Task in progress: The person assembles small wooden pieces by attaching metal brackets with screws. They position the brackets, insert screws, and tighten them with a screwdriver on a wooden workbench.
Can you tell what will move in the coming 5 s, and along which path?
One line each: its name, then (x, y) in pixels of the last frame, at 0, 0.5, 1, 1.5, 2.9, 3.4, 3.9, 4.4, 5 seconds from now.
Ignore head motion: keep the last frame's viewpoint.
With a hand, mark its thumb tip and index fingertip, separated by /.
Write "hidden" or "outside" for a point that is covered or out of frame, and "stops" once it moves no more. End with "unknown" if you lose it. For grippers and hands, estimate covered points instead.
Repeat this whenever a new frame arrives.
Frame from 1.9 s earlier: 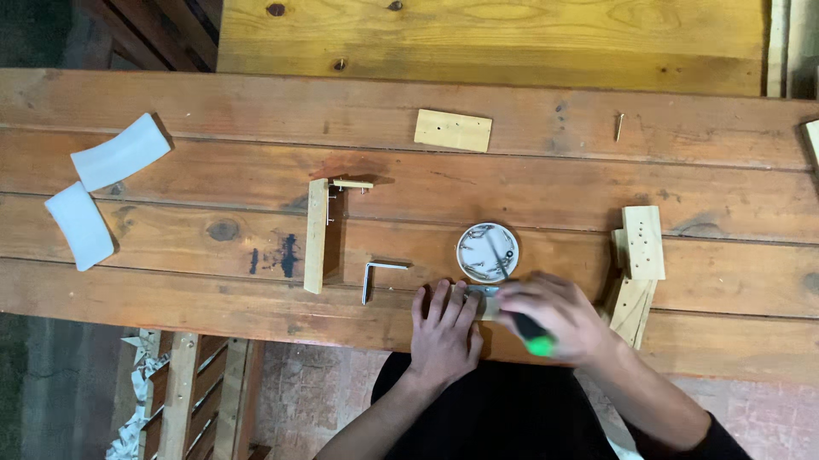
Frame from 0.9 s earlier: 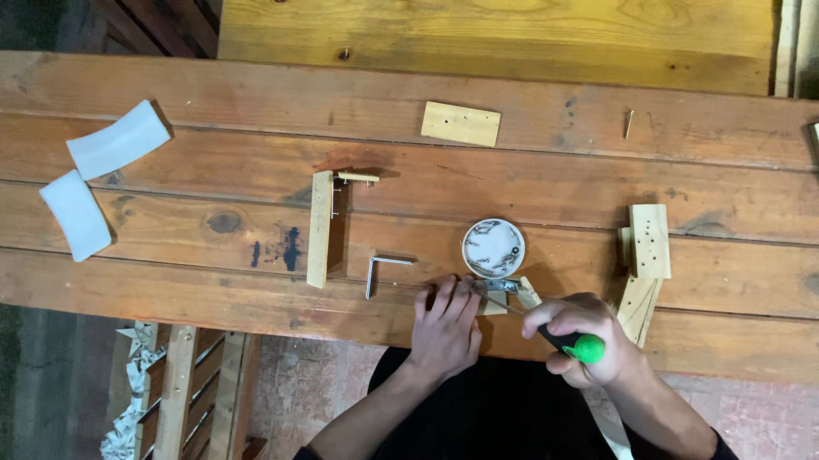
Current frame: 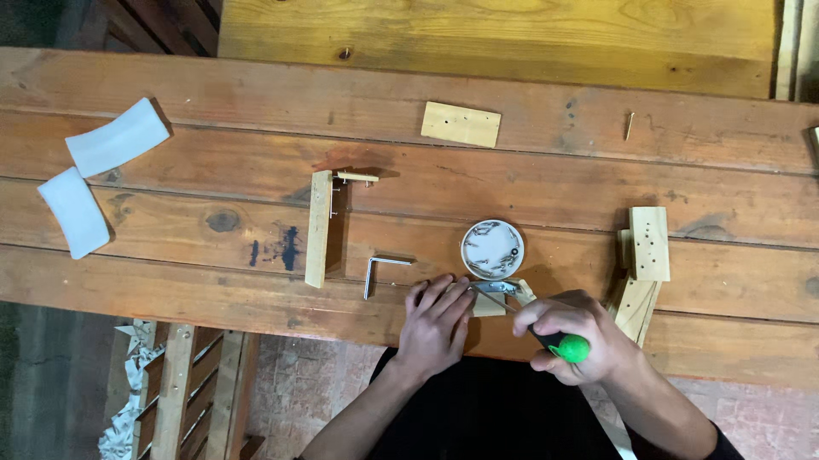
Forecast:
left hand: (467, 314)/(474, 292) (466, 297)/(466, 293) (465, 296)/(468, 292) (472, 293)/(467, 292) (469, 292)/(468, 291) (468, 296)/(468, 282) stops
right hand: (535, 361)/(541, 327) (540, 372)/(542, 334) (542, 377)/(543, 334) (542, 373)/(542, 332) (526, 353)/(542, 327) (528, 368)/(543, 337) (531, 373)/(550, 344) stops

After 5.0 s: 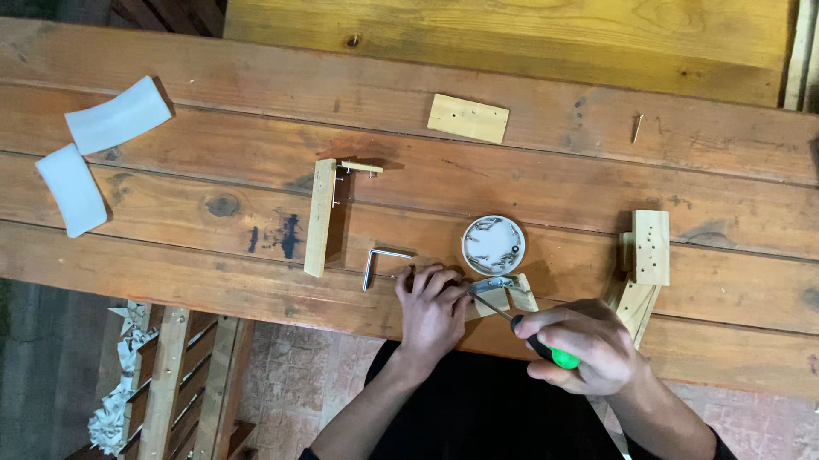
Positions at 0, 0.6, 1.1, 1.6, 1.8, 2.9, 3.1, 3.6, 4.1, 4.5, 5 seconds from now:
right hand: (533, 373)/(549, 341) (530, 369)/(549, 344) (530, 391)/(520, 329) (506, 370)/(516, 339) (519, 377)/(512, 335) (499, 370)/(516, 337) (519, 391)/(510, 339) (491, 364)/(523, 329) (514, 378)/(518, 345) (488, 367)/(535, 331) (532, 379)/(521, 357)

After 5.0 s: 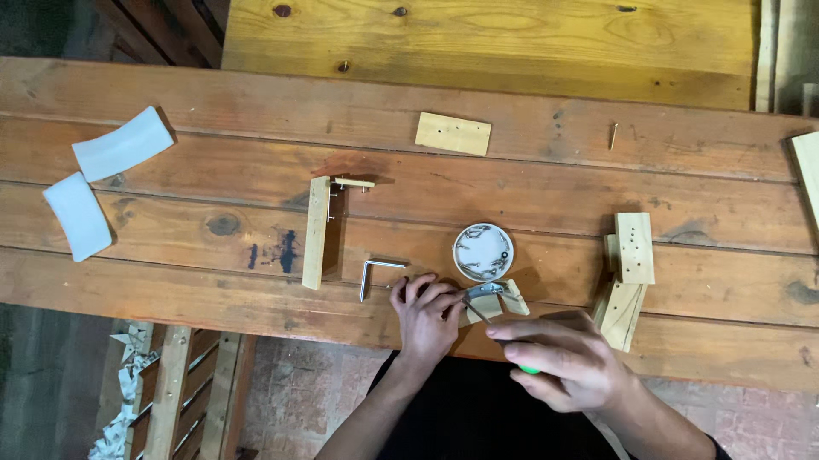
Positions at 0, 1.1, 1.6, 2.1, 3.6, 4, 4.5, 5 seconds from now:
screwdriver with green and black handle: (499, 336) (482, 335) (481, 336) (483, 336) (480, 344) (481, 342) (490, 330) (481, 340)
right hand: (518, 374)/(505, 353) (459, 382)/(479, 344) (484, 389)/(478, 350) (474, 386)/(477, 356) (498, 385)/(474, 366) (489, 391)/(480, 358) (491, 381)/(502, 339) (494, 400)/(479, 352)

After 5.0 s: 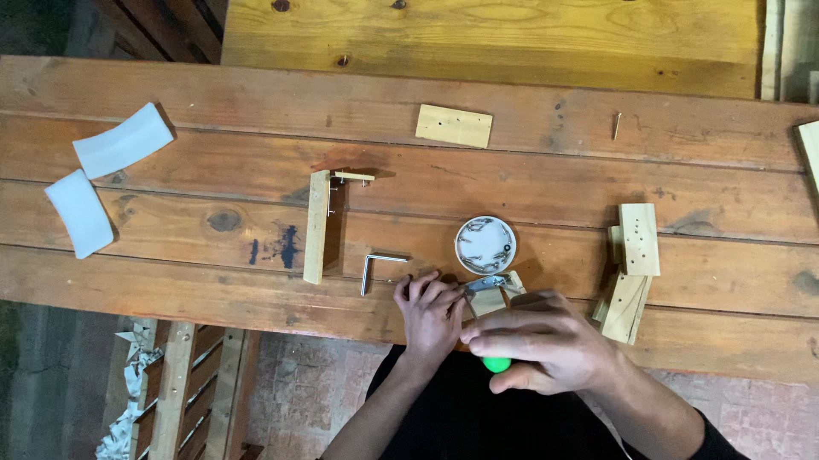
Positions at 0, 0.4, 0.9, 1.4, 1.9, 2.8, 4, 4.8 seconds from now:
screwdriver with green and black handle: (480, 332) (465, 334) (479, 338) (551, 271) (537, 268) stops
small wooden corner piece with metal bracket: (488, 291) (489, 292) (491, 291) (489, 303) stops
left hand: (464, 295)/(463, 294) (462, 296)/(463, 295) (463, 295)/(462, 295) (458, 298)/(466, 285) (484, 306)/(485, 293) (483, 306)/(481, 290) (483, 309)/(483, 305) (477, 300)/(480, 295)
right hand: (494, 393)/(478, 345) (460, 402)/(453, 353) (476, 390)/(480, 346) (549, 335)/(538, 324) (527, 343)/(518, 324) (503, 329)/(512, 296) (493, 326)/(503, 293) (493, 328)/(501, 295)

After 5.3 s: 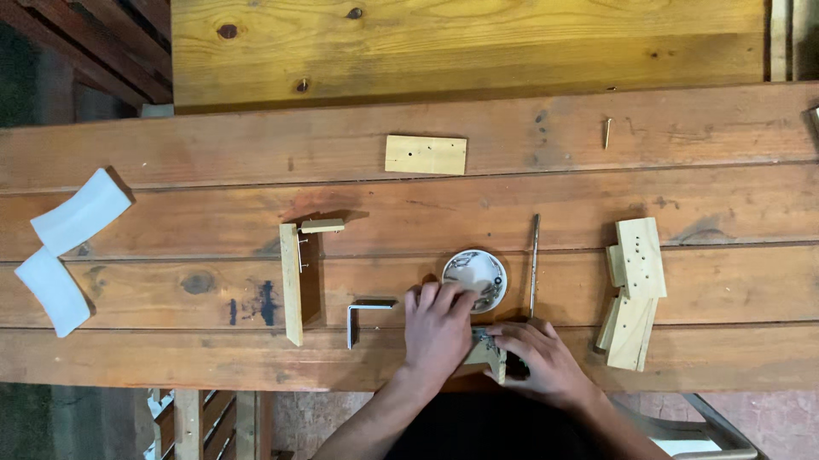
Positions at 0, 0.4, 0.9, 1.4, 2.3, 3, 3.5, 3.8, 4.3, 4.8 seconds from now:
screwdriver with green and black handle: (532, 298) (532, 298) (532, 298) (532, 298) (532, 298) (532, 298) (532, 298) (533, 300) (530, 307) (623, 407)
left hand: (460, 303)/(480, 286) (460, 307)/(471, 305) (470, 340)/(473, 333) (469, 338)/(476, 338) (477, 335)/(475, 335) (476, 343)/(474, 334) (470, 335)/(473, 333) stops
right hand: (489, 373)/(494, 340) (490, 376)/(493, 340) (485, 373)/(492, 337) (487, 370)/(493, 336) (486, 370)/(493, 334) (486, 369)/(489, 334) (491, 378)/(498, 328) (527, 374)/(528, 343) (529, 358)/(514, 350) (615, 427)/(661, 414)

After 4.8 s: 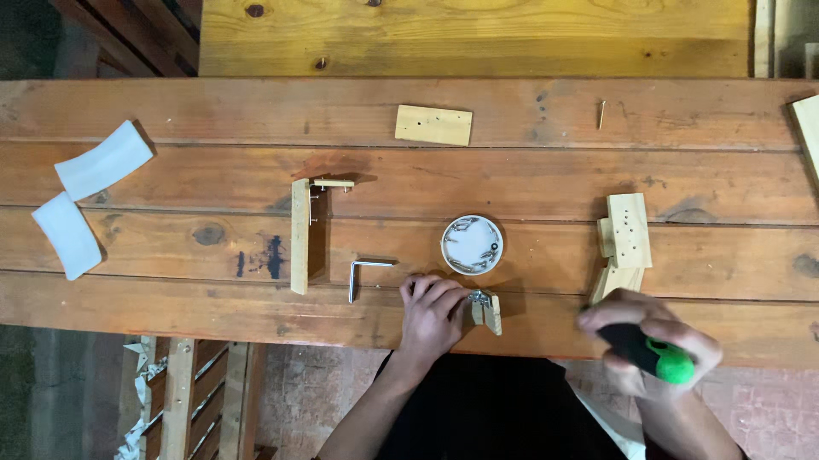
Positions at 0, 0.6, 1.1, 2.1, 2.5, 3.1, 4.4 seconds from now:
screwdriver with green and black handle: (607, 330) (521, 321) (512, 322) (500, 328) (497, 330) (500, 328) (503, 334)
right hand: (599, 351)/(641, 330) (525, 350)/(536, 313) (510, 355)/(525, 316) (498, 365)/(504, 341) (506, 387)/(501, 329) (502, 371)/(513, 333) (514, 375)/(505, 344)

